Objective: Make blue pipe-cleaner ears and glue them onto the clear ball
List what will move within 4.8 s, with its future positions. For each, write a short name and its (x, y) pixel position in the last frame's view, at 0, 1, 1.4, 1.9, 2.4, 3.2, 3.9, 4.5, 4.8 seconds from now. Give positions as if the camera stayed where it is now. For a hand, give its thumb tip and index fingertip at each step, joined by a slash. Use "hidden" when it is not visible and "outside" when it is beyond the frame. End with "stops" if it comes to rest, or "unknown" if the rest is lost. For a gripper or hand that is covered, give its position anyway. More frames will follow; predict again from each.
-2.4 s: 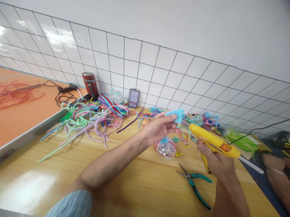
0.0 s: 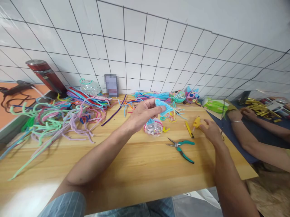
yellow hot glue gun: (198, 123) (206, 122) stops
blue pipe-cleaner ear: (163, 107) (162, 106) (166, 115) (167, 117) (163, 118) (163, 120) (163, 120) (162, 123) (165, 130)
blue pipe-cleaner ear: (150, 122) (150, 122) (150, 122) (150, 122) (150, 122) (150, 119) (151, 120) (151, 126) (152, 134)
left hand: (170, 109)/(160, 110) (170, 108)/(160, 109) (172, 120)/(162, 113) (165, 121)/(164, 120) (147, 113)/(136, 101) (159, 132)/(151, 118) (159, 133)/(152, 117) (160, 137)/(151, 121) (160, 142)/(152, 122)
right hand: (200, 124)/(202, 119) (204, 122)/(203, 126) (196, 124)/(195, 121) (163, 124)/(168, 116) (162, 121)/(165, 120) (162, 123)/(164, 121) (162, 123)/(163, 122) (161, 126)/(162, 125) (165, 133)/(163, 128)

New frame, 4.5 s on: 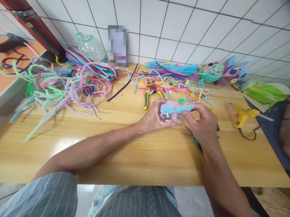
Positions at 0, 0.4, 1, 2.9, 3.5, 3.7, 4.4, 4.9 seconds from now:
blue pipe-cleaner ear: (185, 108) (187, 118) (190, 125) (184, 104) (182, 104) (182, 104) (181, 103) (179, 105)
blue pipe-cleaner ear: (167, 109) (168, 120) (170, 124) (167, 103) (166, 104) (166, 104) (166, 104) (163, 105)
left hand: (178, 126)/(168, 103) (177, 130)/(170, 104) (177, 132)/(172, 106) (177, 121)/(170, 107) (176, 121)/(171, 108) (176, 121)/(170, 108) (175, 117)/(168, 103) (175, 111)/(167, 102)
right hand: (183, 111)/(185, 110) (186, 121)/(186, 115) (188, 122)/(185, 120) (183, 110)/(185, 110) (182, 110)/(183, 112) (182, 110)/(183, 111) (181, 110)/(182, 110) (179, 111)/(180, 107)

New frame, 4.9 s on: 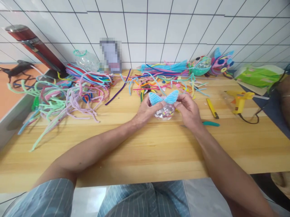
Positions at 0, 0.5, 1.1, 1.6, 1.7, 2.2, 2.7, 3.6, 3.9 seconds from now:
left hand: (167, 102)/(160, 97) (166, 104)/(161, 99) (168, 105)/(164, 102) (167, 97)/(163, 88) (169, 102)/(168, 96) (163, 102)/(163, 103) stops
right hand: (172, 103)/(173, 100) (171, 105)/(170, 102) (171, 106)/(172, 103) (171, 106)/(172, 106) (170, 105)/(171, 106) (173, 106)/(174, 106) (175, 107)/(177, 107) (174, 109)/(176, 110) (175, 109)/(177, 110)

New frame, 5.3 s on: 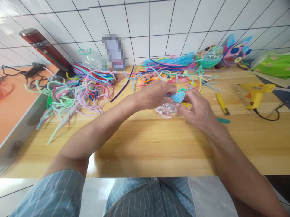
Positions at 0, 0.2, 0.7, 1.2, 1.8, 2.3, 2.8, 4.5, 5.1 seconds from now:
left hand: (169, 98)/(171, 100) (169, 98)/(172, 99) (168, 97)/(170, 99) (171, 98)/(172, 98) (167, 98)/(163, 97) (167, 98)/(161, 100) (159, 93)/(152, 90) (134, 76)/(131, 80) (170, 116)/(165, 95)

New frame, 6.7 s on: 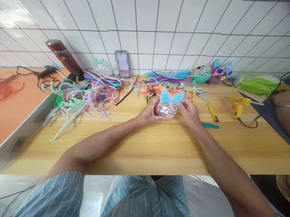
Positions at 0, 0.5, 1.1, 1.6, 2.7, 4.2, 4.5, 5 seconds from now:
blue pipe-cleaner ear: (178, 98) (180, 102) stops
left hand: (165, 120)/(162, 99) (163, 103)/(160, 103) stops
right hand: (176, 103)/(178, 106) (179, 101)/(177, 101) (179, 101)/(179, 105) (183, 99)/(181, 102) (181, 100)/(183, 100) (180, 101)/(183, 101) (180, 101)/(182, 101) (177, 103)/(178, 103)

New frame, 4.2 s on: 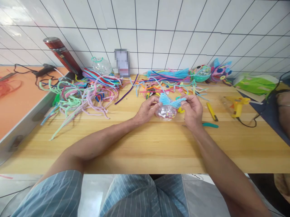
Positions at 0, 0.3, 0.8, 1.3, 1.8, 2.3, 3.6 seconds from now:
blue pipe-cleaner ear: (179, 102) (178, 102) (178, 101) (176, 99) (175, 100) stops
left hand: (162, 104)/(159, 105) (162, 104)/(159, 105) (161, 103)/(159, 104) (160, 103)/(157, 104) (159, 97)/(159, 100) (163, 103)/(160, 102) (162, 105)/(160, 101)
right hand: (180, 100)/(182, 100) (180, 100)/(182, 100) (176, 102)/(178, 102) (174, 102)/(176, 104) (162, 116)/(170, 103) (162, 115)/(170, 103) (170, 107)/(173, 100)

